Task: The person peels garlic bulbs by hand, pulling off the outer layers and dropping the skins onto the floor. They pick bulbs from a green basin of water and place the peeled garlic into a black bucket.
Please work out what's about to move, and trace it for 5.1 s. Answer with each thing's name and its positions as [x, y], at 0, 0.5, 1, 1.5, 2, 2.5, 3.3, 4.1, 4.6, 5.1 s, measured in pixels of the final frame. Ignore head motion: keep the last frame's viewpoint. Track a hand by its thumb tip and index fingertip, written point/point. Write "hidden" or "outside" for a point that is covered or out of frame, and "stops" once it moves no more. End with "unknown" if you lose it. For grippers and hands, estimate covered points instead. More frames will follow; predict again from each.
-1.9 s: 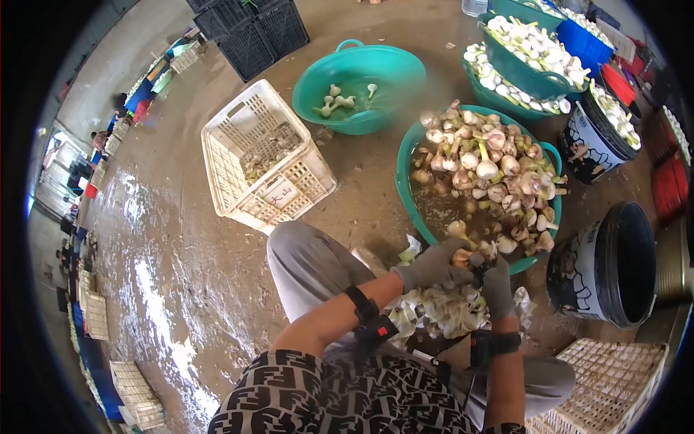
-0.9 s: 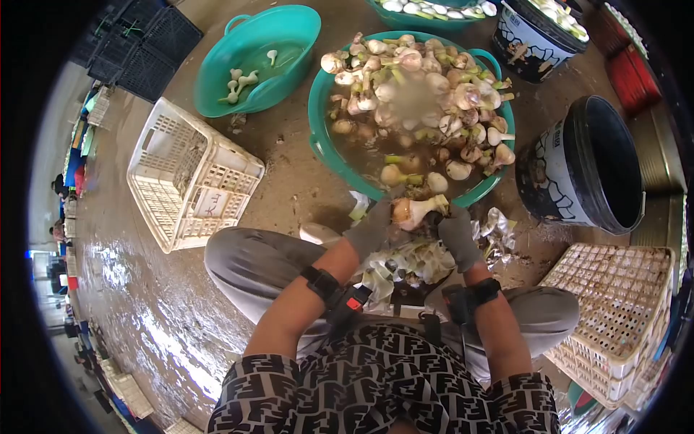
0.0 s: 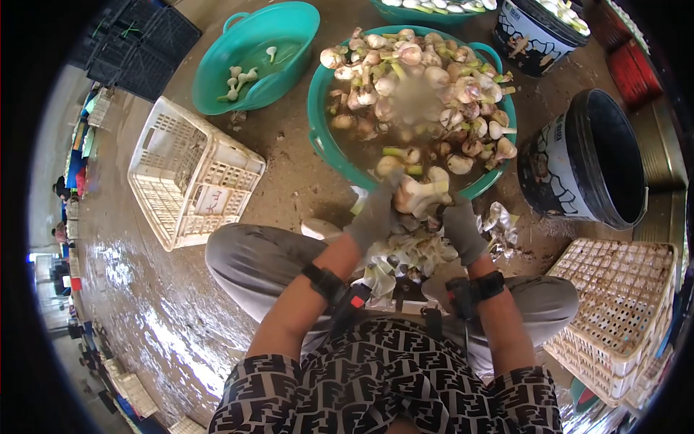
garlic bulb: [412, 196] [411, 189] [402, 191] [414, 215] [432, 186] [442, 207] [440, 208] [443, 208] [442, 215] [433, 209]
left hand: [397, 170]/[416, 181] [400, 173]/[416, 185] [392, 174]/[394, 171] [414, 205]/[409, 194] [416, 198]/[423, 182] [430, 203]/[429, 195] [432, 211]/[427, 200] [433, 209]/[428, 201] [394, 180]/[388, 179] [412, 185]/[417, 191]
right hand: [428, 208]/[429, 193] [437, 215]/[441, 202] [460, 216]/[462, 210] [429, 212]/[430, 199] [437, 212]/[429, 189] [433, 214]/[435, 196] [430, 220]/[434, 198] [434, 222]/[447, 198] [445, 230]/[443, 206] [444, 218]/[440, 204]

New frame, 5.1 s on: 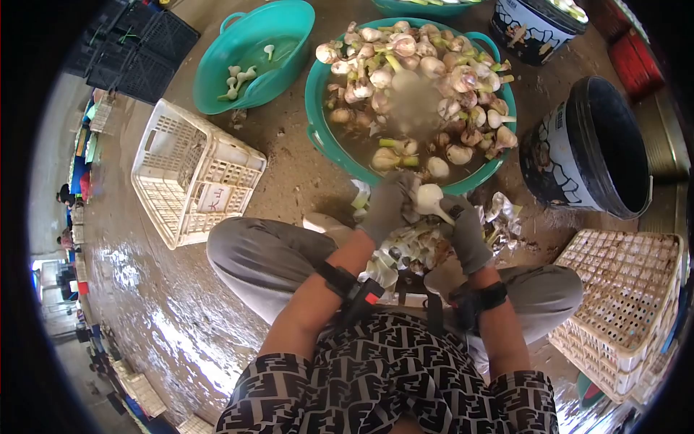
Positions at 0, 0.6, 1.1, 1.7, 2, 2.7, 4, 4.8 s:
garlic bulb: [430, 199] [634, 134] hidden hidden hidden hidden hidden hidden
garlic bulb: [386, 158] [389, 160] [411, 171] [422, 187] [419, 193] [420, 194] [421, 175] [445, 170]
left hand: [409, 176]/[414, 181] [389, 170]/[386, 149] [414, 192]/[410, 159] [430, 209]/[427, 176] [421, 200]/[428, 183] [398, 167]/[436, 184] [411, 194]/[412, 172] [429, 180]/[428, 163]
right hand: [442, 207]/[439, 194] [613, 164]/[606, 144] [430, 179]/[425, 178] [446, 190]/[441, 191] [443, 196]/[440, 197] [443, 205]/[441, 197] [456, 212]/[464, 193] [470, 195]/[462, 184]

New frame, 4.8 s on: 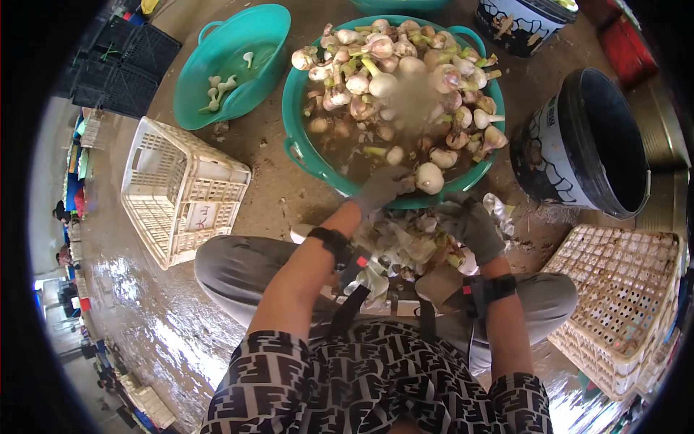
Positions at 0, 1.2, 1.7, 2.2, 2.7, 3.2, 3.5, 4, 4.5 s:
garlic bulb: [429, 178] [421, 207] [445, 204] [421, 220] [420, 221] [544, 151] [602, 127] hidden hidden
garlic bulb: [394, 155] [394, 155] [394, 155] [394, 155] [394, 155] [394, 155] [396, 158] [422, 189] [420, 199]
left hand: [413, 190]/[411, 170] [405, 212]/[398, 209] [398, 188]/[393, 166] [407, 206]/[405, 206] [415, 208]/[410, 205] [359, 213]/[354, 202] [389, 161]/[381, 150] [406, 190]/[406, 172] [405, 200]/[399, 198]
right hand: [455, 206]/[447, 194] [425, 221]/[433, 192] [468, 212]/[446, 194] [422, 238]/[424, 204] [413, 235]/[407, 216] [561, 188]/[542, 166] [517, 170]/[498, 154] [438, 196]/[421, 181] [417, 207]/[427, 184]

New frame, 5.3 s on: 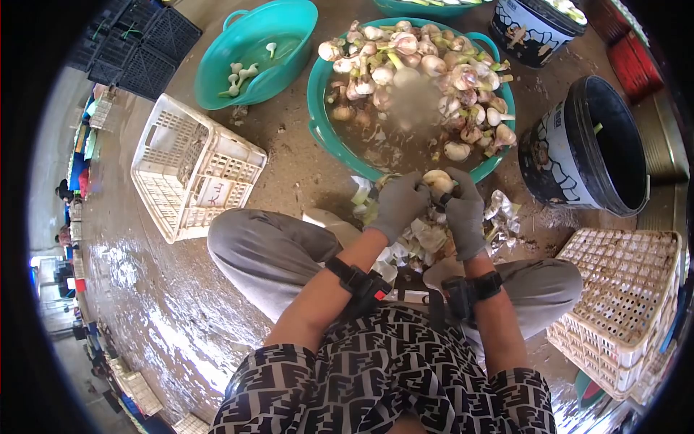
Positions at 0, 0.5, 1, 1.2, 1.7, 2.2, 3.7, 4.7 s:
garlic bulb: [437, 182] [467, 180] [442, 196] [436, 197] [458, 186] [455, 181] hidden hidden
garlic bulb: hidden hidden hidden hidden hidden hidden [420, 159] [425, 177]
left hand: [423, 184]/[418, 183] [381, 157]/[389, 154] [430, 191]/[429, 185] [419, 188]/[419, 190] [405, 175]/[410, 179] [456, 180]/[450, 170] [428, 172]/[413, 150] [415, 160]/[428, 173]
right hand: [436, 191]/[448, 170] [485, 188]/[468, 175] [440, 218]/[442, 186] [434, 212]/[436, 187] [471, 191]/[458, 176] [464, 187]/[452, 178] [463, 190]/[456, 185] [441, 192]/[444, 180]

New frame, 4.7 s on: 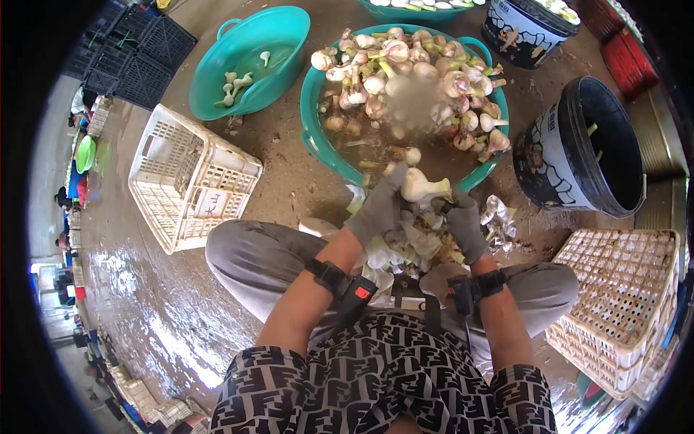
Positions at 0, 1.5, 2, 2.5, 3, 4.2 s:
garlic bulb: [418, 187] [416, 219] [420, 217] [429, 224] [425, 221] [417, 205]
left hand: [406, 170]/[420, 182] [420, 206]/[416, 205] [425, 200]/[414, 203] [426, 202]/[425, 199] [414, 212]/[413, 203] [408, 199]/[405, 191]
right hand: [434, 201]/[437, 189] [429, 209]/[429, 206] [433, 213]/[431, 194] [443, 216]/[445, 203] [458, 213]/[459, 203] [450, 188]/[450, 179]

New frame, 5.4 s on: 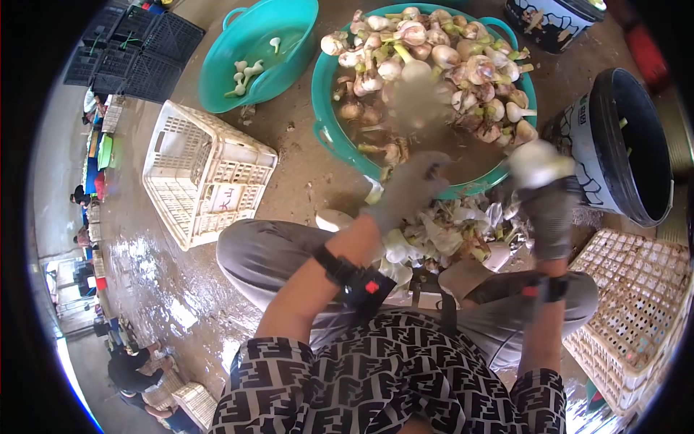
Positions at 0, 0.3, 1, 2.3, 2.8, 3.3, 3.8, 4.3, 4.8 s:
garlic bulb: [537, 165] [648, 136] hidden hidden hidden hidden hidden hidden hidden
garlic bulb: hidden hidden [456, 186] [459, 214] [447, 206] [469, 202] [452, 208] [456, 212] [455, 198]
left hand: [442, 187]/[441, 162] [404, 161]/[411, 150] [441, 185]/[434, 183] [444, 222]/[438, 214] [433, 195]/[435, 196] [410, 175]/[416, 177] [453, 215]/[430, 208] [419, 180]/[413, 183] [459, 218]/[462, 186]
right hand: [554, 191]/[540, 156] [535, 176]/[515, 159] [458, 195]/[463, 171] [457, 220]/[452, 201] [449, 224]/[449, 191] [487, 205]/[464, 187] [452, 218]/[451, 196] [458, 228]/[462, 201] [477, 196]/[455, 192]

